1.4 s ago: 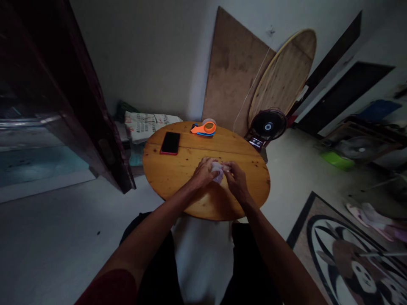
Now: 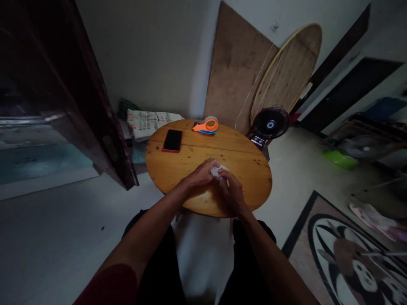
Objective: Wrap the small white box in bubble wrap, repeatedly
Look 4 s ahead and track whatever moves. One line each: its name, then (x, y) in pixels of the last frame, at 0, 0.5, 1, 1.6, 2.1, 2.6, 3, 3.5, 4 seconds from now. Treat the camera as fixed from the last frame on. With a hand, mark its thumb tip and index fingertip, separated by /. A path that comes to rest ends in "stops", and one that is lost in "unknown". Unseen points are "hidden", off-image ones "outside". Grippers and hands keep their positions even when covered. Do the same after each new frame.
left hand: (216, 177)/(220, 170) (219, 169)/(219, 172) (219, 167)/(218, 168) (219, 164)/(217, 162) (220, 165)/(219, 161) (217, 164)/(219, 169) (215, 163)/(215, 169) stops
right hand: (223, 180)/(217, 176) (218, 178)/(224, 157) (222, 169)/(222, 155) (226, 166)/(226, 156) (222, 160)/(221, 163) (220, 162)/(217, 164) (217, 171)/(214, 163) (227, 173)/(224, 167) (224, 173)/(226, 161)

